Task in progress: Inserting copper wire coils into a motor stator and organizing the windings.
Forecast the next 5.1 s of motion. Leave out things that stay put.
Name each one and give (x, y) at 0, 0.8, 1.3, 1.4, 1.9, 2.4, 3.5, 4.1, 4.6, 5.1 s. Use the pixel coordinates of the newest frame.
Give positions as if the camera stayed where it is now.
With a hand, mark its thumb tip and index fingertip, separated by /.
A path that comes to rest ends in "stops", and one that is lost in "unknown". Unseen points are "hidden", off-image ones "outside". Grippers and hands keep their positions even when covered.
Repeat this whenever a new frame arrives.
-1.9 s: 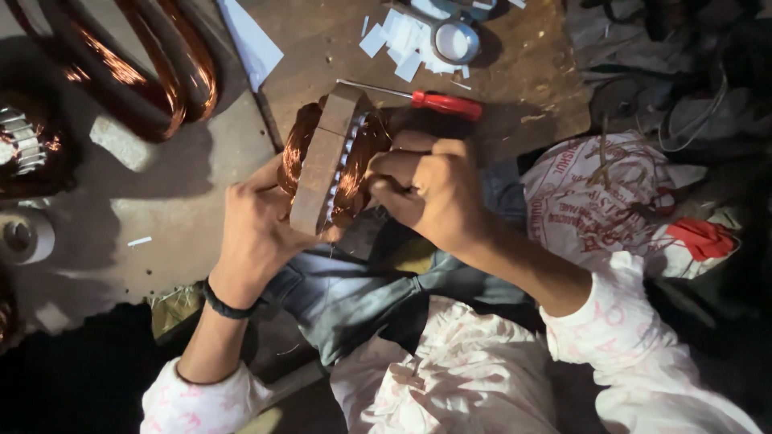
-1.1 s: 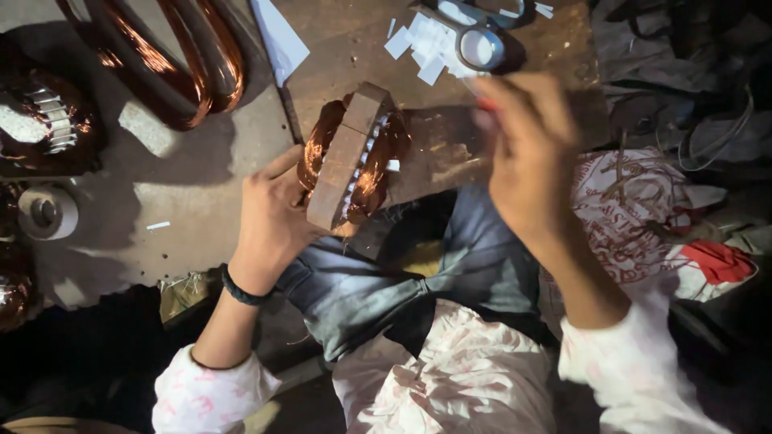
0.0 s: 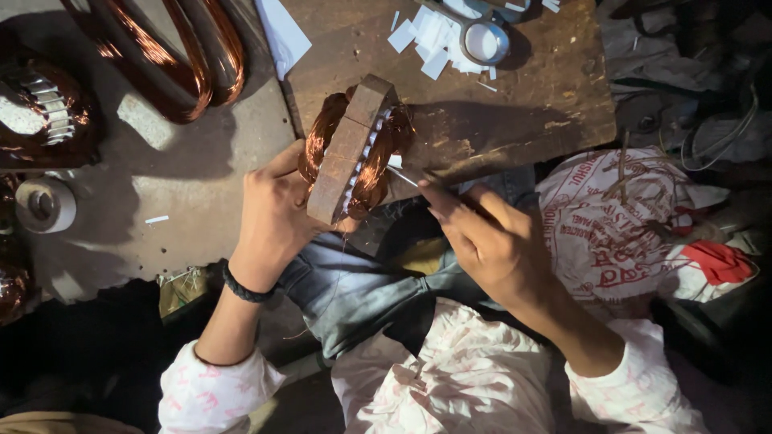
red-handled screwdriver: (420, 186) (418, 187) (417, 189) (418, 189) (417, 184) (419, 174) (455, 116) (461, 130) stops
left hand: (352, 215)/(334, 171) (353, 217)/(333, 172) (350, 214)/(330, 173) (351, 213)/(330, 174) (348, 222)/(330, 164) (348, 220)/(328, 170) (350, 221)/(333, 166) (350, 220)/(334, 171) (347, 221)/(324, 175) (333, 170)/(279, 97)
right hand: (440, 211)/(426, 184) (442, 217)/(422, 189) (443, 215)/(427, 190) (442, 216)/(426, 188) (441, 212)/(419, 186) (443, 198)/(434, 184) (457, 132)/(458, 106) (394, 179)/(391, 173) (394, 178)/(391, 172) (402, 177)/(382, 159)

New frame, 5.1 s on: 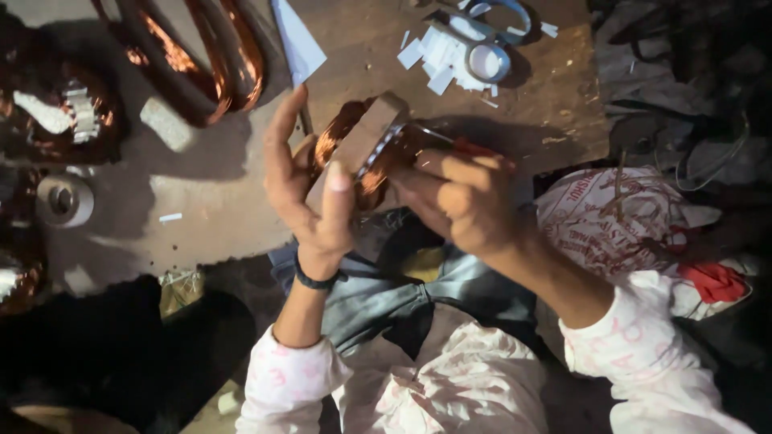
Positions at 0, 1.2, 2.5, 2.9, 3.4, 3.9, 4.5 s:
copper-wound motor stator: (358, 153) (359, 143) (371, 116) (368, 103) (360, 114) (355, 115) (372, 117)
left hand: (340, 172)/(290, 103) (333, 162)/(328, 120) (385, 65)/(343, 27) (374, 70)/(343, 37) (375, 61)/(351, 46) (350, 31)/(347, 43) (400, 38)/(363, 49)
right hand: (404, 182)/(386, 163) (405, 180)/(379, 165) (395, 182)/(368, 159) (379, 190)/(350, 151) (446, 104)/(431, 84) (375, 166)/(359, 147) (489, 154)/(514, 159)

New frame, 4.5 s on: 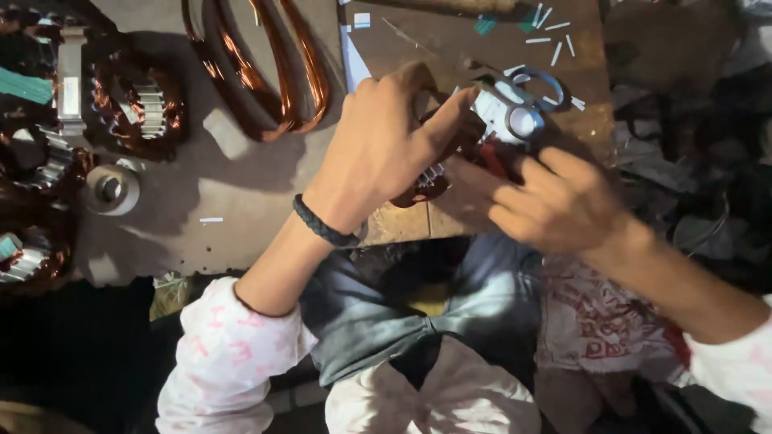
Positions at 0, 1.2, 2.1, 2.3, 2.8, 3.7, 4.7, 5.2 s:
copper-wound motor stator: (428, 151) (426, 163) (382, 159) (377, 151) (380, 157) (391, 162) (377, 166) (389, 154)
left hand: (470, 94)/(430, 96) (460, 138)/(440, 120) (393, 106)/(390, 96) (384, 97)/(386, 100) (394, 105)/(395, 105) (406, 127)/(401, 117) (383, 123)/(381, 112) (343, 165)/(316, 120)
right hand: (508, 203)/(530, 211) (496, 200)/(478, 175) (418, 210)/(389, 196) (424, 200)/(398, 194) (422, 213)/(397, 203) (409, 217)/(380, 193) (454, 139)/(451, 104) (394, 215)/(413, 188)

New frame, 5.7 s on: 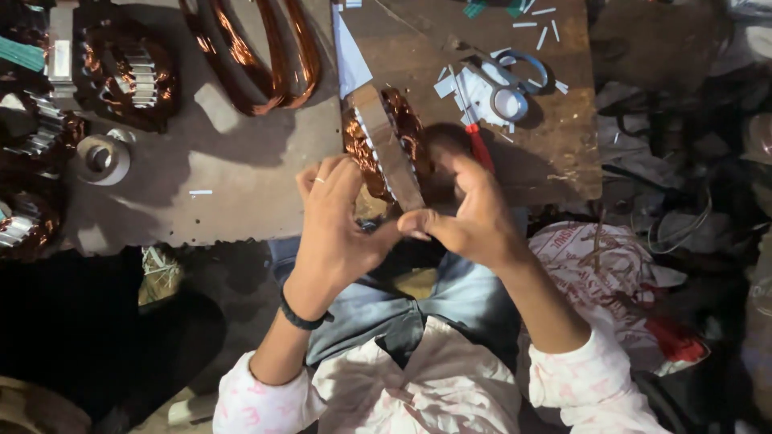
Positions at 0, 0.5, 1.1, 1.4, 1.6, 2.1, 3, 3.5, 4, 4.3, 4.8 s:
copper-wound motor stator: (385, 147) (372, 152) (349, 152) (358, 155) (359, 144) (374, 154) (363, 153) (376, 154) (372, 151) (362, 150) (366, 137)
red-handled screwdriver: (474, 134) (474, 134) (421, 94) (413, 67) stops
wooden stick: hidden hidden hidden outside (520, 19) (645, 337) (364, 278) (580, 268) (590, 362) (532, 294) (461, 236)
left hand: (418, 234)/(374, 184) (394, 216)/(346, 176) (341, 166)/(286, 87) (327, 209)/(297, 70) (370, 160)/(342, 75) (415, 150)/(375, 99) (404, 147)/(367, 96) (420, 142)/(387, 101) (411, 142)/(379, 97) (407, 139)/(377, 101) (409, 135)/(377, 95)
right hand: (399, 225)/(410, 155) (400, 227)/(416, 159) (454, 101)/(457, 68) outside (509, 71)/(535, 38) (494, 317)/(497, 290) (402, 269)/(405, 239) (486, 296)/(513, 241) (456, 305)/(460, 265) (465, 310)/(472, 268) (439, 307)/(441, 261)

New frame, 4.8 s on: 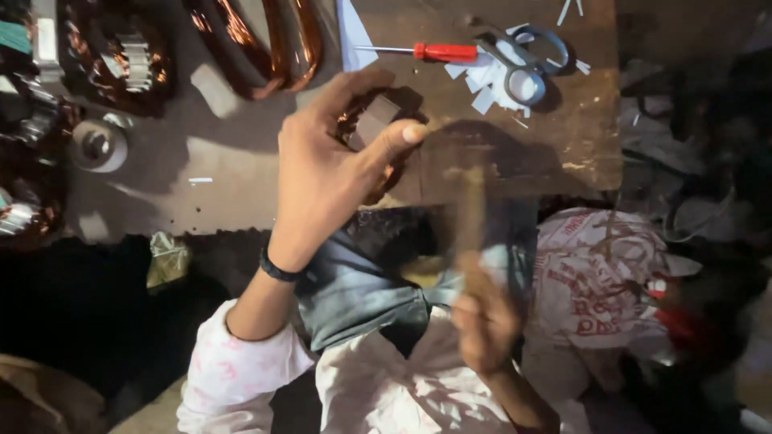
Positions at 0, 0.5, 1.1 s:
copper-wound motor stator: (376, 135) (407, 155) (388, 153)
wooden stick: (470, 235) (482, 236) (420, 248)
left hand: (421, 134)/(389, 90) (430, 197)/(387, 74) (435, 172)/(382, 97)
right hand: (446, 307)/(449, 260) (487, 293)/(494, 251) (432, 320)/(437, 284)

